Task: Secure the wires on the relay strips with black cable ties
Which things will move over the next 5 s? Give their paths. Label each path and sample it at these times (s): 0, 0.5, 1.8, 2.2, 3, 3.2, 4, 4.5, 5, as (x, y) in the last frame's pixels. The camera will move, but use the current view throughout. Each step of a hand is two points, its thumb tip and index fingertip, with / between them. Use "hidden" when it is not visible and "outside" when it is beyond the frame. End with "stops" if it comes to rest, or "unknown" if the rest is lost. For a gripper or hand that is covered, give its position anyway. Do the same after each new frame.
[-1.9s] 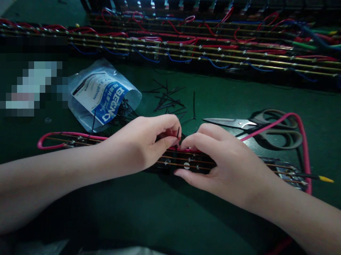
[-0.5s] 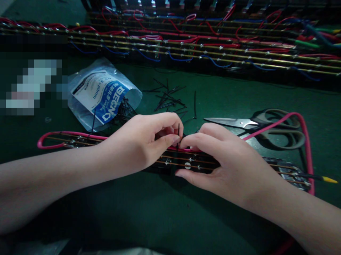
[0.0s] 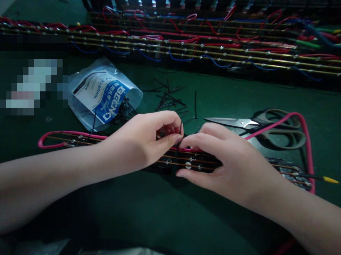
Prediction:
left hand: (178, 135)/(178, 141) (180, 136)/(179, 141) (170, 133)/(178, 133) (165, 134)/(171, 144) (154, 113)/(155, 124) (153, 112)/(156, 121) (150, 113)/(153, 122) (150, 117)/(154, 122) (151, 116)/(154, 123)
right hand: (183, 166)/(179, 149) (182, 166)/(179, 149) (182, 164)/(183, 155) (181, 165)/(185, 156) (182, 164)/(193, 160) stops

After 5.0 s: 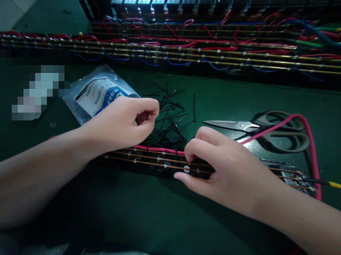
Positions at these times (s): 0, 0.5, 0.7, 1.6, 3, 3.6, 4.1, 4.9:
left hand: (149, 121)/(151, 127) (148, 122)/(151, 129) (148, 122)/(151, 128) (157, 123)/(159, 123) (154, 122)/(154, 131) (152, 123)/(153, 133) (150, 122)/(153, 130) (152, 122)/(153, 130)

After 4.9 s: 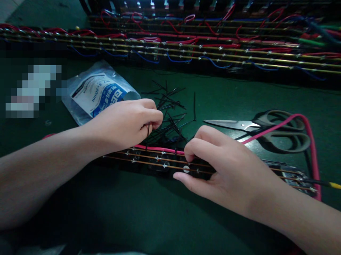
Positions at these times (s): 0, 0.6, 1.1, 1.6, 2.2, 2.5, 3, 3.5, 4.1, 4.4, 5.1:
left hand: (152, 121)/(152, 129) (151, 121)/(152, 129) (152, 122)/(153, 129) (151, 122)/(152, 129) (151, 121)/(153, 128) (150, 121)/(153, 127) (150, 118)/(148, 128) (151, 152)/(162, 154) (177, 164)/(175, 154) (172, 160)/(172, 153) (175, 161)/(175, 149)
right hand: (180, 167)/(190, 164) (182, 162)/(189, 164) (183, 159)/(189, 164) (184, 158)/(190, 166) (185, 157)/(191, 165) (184, 157)/(190, 165) (184, 158)/(190, 166) (184, 161)/(189, 165) (181, 165)/(181, 150) (182, 164)/(180, 150) (183, 162)/(176, 147)

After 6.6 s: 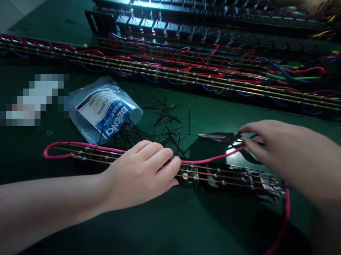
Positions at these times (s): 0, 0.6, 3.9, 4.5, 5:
black relay strip with copper rods and pink wire: (177, 172) (174, 180) stops
scissors with black and grey handles: (240, 139) (239, 138) (215, 180) (213, 179) (213, 173)
left hand: (175, 175)/(177, 160) (173, 176)/(176, 166) (167, 194)/(183, 175) stops
right hand: (239, 136)/(240, 141) (252, 147)/(252, 145) (219, 212)/(223, 186) (213, 209)/(221, 193) (217, 195)/(232, 180)

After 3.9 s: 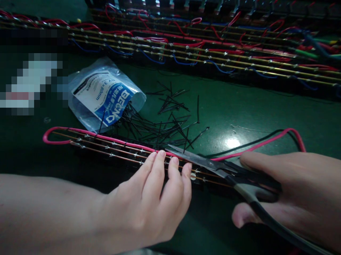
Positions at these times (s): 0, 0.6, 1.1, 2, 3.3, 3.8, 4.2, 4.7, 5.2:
black relay strip with copper rods and pink wire: (182, 171) (182, 171) (182, 171) (205, 186) (209, 184) (210, 183) stops
scissors with black and grey handles: (226, 172) (226, 171) (227, 165) (223, 154) (211, 167) (209, 166) (207, 164) stops
left hand: (174, 186)/(192, 167) (173, 188)/(192, 168) (173, 188)/(190, 167) (189, 220)/(202, 193) (190, 222)/(202, 213) (190, 222)/(196, 213) (190, 222)/(194, 214) (189, 219)/(188, 214) (189, 216)/(190, 211)
right hand: (231, 206)/(234, 179) (225, 203)/(233, 186) (232, 190)/(246, 173) (223, 186)/(233, 160) (213, 200)/(229, 180) unknown

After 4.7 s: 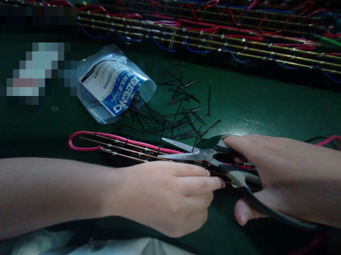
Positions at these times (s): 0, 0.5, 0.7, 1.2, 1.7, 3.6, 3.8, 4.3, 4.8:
black relay strip with copper rods and pink wire: (222, 176) (223, 176) (222, 175) (229, 178) (243, 183) (249, 180) (249, 180) (249, 180) (263, 177)
scissors with black and grey handles: (215, 157) (216, 158) (215, 155) (212, 156) (210, 156) (217, 158) (216, 158) (217, 157) (222, 151)
left hand: (201, 211)/(198, 206) (201, 208)/(200, 204) (200, 209)/(202, 203) (209, 213)/(202, 205) (229, 224)/(219, 217) (211, 210)/(212, 188) (207, 213)/(211, 189) (208, 210)/(209, 188) (204, 215)/(221, 189)
right hand: (223, 204)/(237, 172) (221, 205)/(233, 166) (218, 201)/(231, 166) unknown

